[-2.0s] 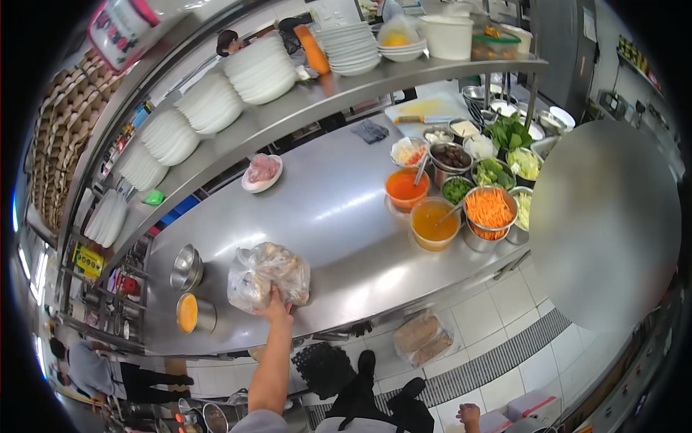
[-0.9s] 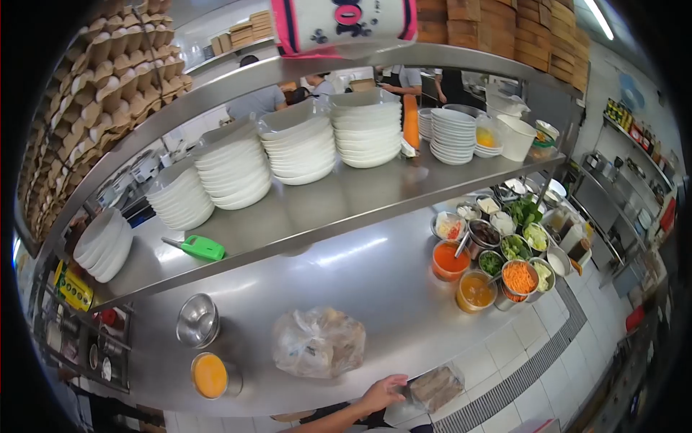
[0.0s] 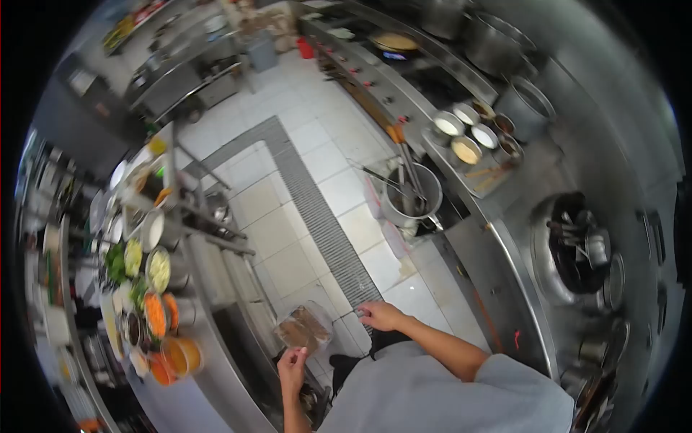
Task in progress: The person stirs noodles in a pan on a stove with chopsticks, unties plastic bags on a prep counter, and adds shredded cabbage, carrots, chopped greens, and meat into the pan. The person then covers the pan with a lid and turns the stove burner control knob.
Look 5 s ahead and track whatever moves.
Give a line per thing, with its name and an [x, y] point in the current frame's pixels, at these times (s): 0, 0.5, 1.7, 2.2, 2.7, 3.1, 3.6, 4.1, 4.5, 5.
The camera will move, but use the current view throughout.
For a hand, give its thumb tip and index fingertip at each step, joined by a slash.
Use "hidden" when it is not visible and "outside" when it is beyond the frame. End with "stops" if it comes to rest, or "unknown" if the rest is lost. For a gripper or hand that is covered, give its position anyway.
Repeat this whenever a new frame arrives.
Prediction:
black-handled frying pan of noodles: [396, 42] [396, 42] [396, 42] [396, 42] [394, 41] [390, 39] [391, 35] [391, 34] [387, 31] hidden
left hand: [303, 353]/[304, 358] [301, 350]/[303, 350] [243, 159]/[244, 161] [321, 56]/[320, 57] [364, 51]/[358, 52] [358, 53]/[353, 54] [360, 49]/[354, 50] [361, 48]/[355, 50] [356, 35]/[355, 29] [388, 59]/[401, 55]
right hand: [362, 320]/[361, 309] [399, 240]/[401, 232] [359, 115]/[366, 116] [335, 176]/[342, 177] [309, 190]/[313, 199] [331, 162]/[334, 170] [299, 151]/[301, 160] [293, 153]/[294, 162] [293, 160]/[295, 171] [239, 154]/[236, 167]

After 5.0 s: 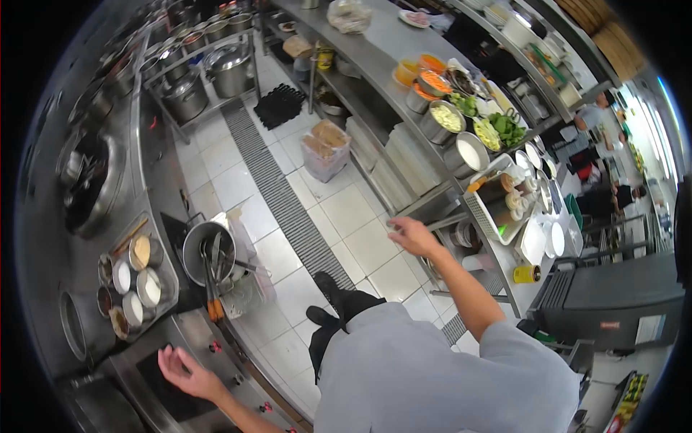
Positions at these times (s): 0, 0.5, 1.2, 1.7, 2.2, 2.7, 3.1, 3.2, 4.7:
handful of shredded cabbage: hidden hidden [440, 126] [437, 129] [434, 127] [437, 123] [436, 126] [440, 122] [456, 110]
left hand: [179, 353]/[160, 351] [353, 167]/[346, 155] [438, 120]/[431, 118] [440, 122]/[431, 117] [439, 121]/[430, 113] [434, 109]/[425, 101] [410, 118]/[401, 114] [406, 120]/[398, 117] [435, 72]/[435, 62]
right hand: [392, 237]/[392, 223] [487, 113]/[486, 104] [453, 130]/[442, 111] [447, 124]/[438, 110] [439, 124]/[434, 109] [445, 120]/[439, 105] [444, 122]/[436, 108] [448, 116]/[441, 103] [460, 102]/[458, 91]

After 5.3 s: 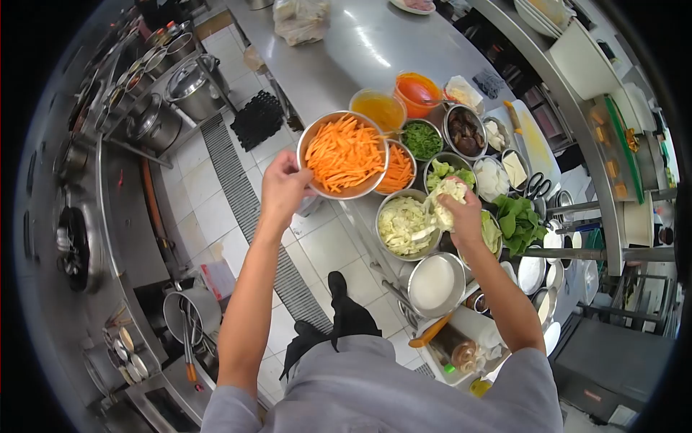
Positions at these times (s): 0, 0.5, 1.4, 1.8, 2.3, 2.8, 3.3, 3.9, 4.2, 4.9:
steel bowl of shredded carrots: [343, 155] [295, 283] outside outside outside [242, 402] [404, 238] [413, 220] stops
handful of shredded cabbage: [447, 201] [342, 248] outside outside outside hidden hidden hidden hidden hidden
left hand: [311, 172]/[302, 168] [277, 308]/[270, 305] outside outside outside [240, 424]/[235, 423] [375, 262]/[367, 258] [387, 228]/[374, 230] [395, 226]/[382, 229] [387, 183]/[403, 156]
right hand: [441, 197]/[446, 180] [311, 265]/[311, 237] outside outside outside [265, 300]/[256, 285] [438, 141]/[431, 132] [420, 149]/[414, 130] [419, 147]/[415, 133] [419, 148]/[416, 135]

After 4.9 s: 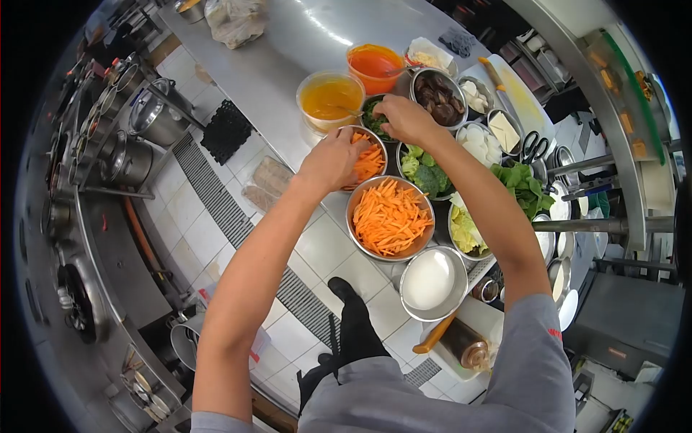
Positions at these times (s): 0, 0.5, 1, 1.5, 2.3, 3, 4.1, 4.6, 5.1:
handful of shredded carrots: [361, 154] [362, 155] [362, 157] [363, 156] [353, 138] [336, 114] [362, 111] [293, 149] [214, 285]
pinch of chopped greens: [378, 117] [378, 118] [387, 115] [387, 114] [385, 115] [390, 110] stops
left hand: [353, 178]/[367, 142] [364, 173]/[373, 145] [357, 163]/[363, 143] [356, 159]/[365, 141] [348, 138]/[352, 122] [339, 110]/[344, 99] [359, 111]/[363, 91] [273, 115]/[280, 111] [186, 259]/[193, 253]
right hand: [385, 128]/[379, 114] [388, 126]/[377, 114] [390, 120]/[387, 110] [389, 119]/[386, 108] [391, 117]/[387, 109] [394, 111]/[390, 105] [398, 109]/[394, 103] [396, 108]/[394, 105] [395, 111]/[388, 106]

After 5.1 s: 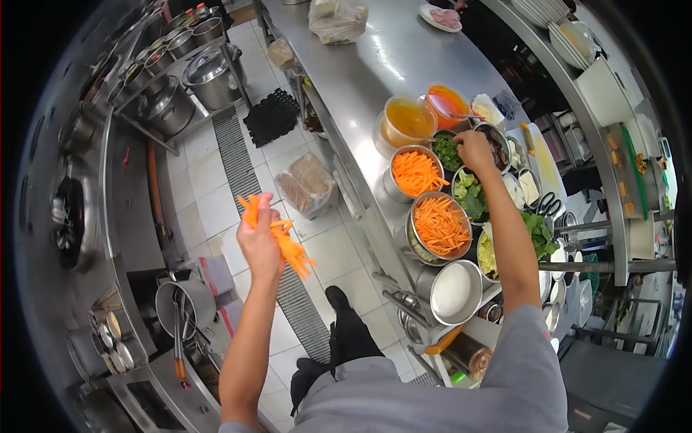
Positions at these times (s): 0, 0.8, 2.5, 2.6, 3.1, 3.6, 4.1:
handful of shredded carrots: [278, 235] [182, 420] outside stops
pinch of chopped greens: [456, 144] [332, 178] outside stops
yellow can: hidden hidden hidden hidden hidden outside [482, 412]
left hand: [261, 199]/[268, 198] [159, 420]/[159, 412] outside outside outside outside outside
right hand: [460, 146]/[455, 141] [320, 206]/[313, 186] outside outside outside outside [476, 402]/[485, 397]

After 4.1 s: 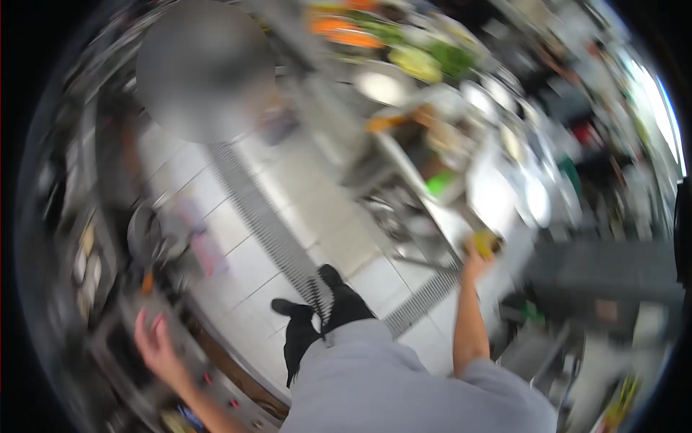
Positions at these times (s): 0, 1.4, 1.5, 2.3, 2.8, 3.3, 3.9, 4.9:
yellow can: [484, 244] outside outside outside outside outside outside outside
left hand: [159, 325]/[145, 312] [201, 421]/[205, 421] [201, 420]/[206, 420] [204, 416]/[208, 418] [204, 418]/[208, 421] [203, 421]/[206, 421] outside outside
right hand: [473, 239]/[483, 237] outside outside outside outside outside outside outside

